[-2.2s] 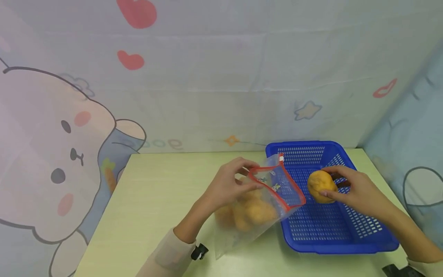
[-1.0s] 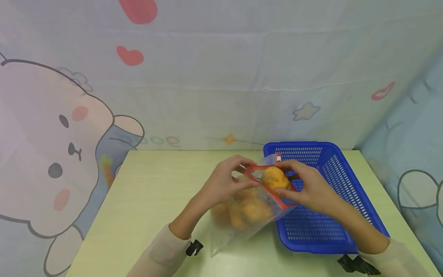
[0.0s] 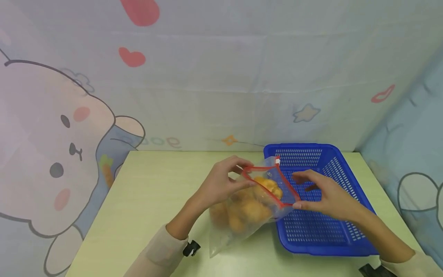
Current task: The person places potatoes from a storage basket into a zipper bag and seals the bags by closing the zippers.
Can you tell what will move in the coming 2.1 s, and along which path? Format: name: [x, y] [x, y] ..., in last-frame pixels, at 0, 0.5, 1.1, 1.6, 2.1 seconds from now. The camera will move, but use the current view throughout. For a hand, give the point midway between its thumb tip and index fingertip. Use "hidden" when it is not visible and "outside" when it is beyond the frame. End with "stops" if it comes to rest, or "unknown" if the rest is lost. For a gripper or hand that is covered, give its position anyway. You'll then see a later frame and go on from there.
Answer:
clear zipper bag with red seal: [251, 206] [249, 202] [250, 197] [251, 197] hidden
round yellow potato: [255, 212] [254, 209] [252, 203] [254, 204] hidden
oval yellow potato with dark marks: [267, 191] [266, 189] [258, 180] [258, 180] hidden
left hand: [251, 174] [244, 170] [220, 162] [231, 188] unknown
right hand: [286, 186] [285, 193] [273, 178] [271, 177] unknown

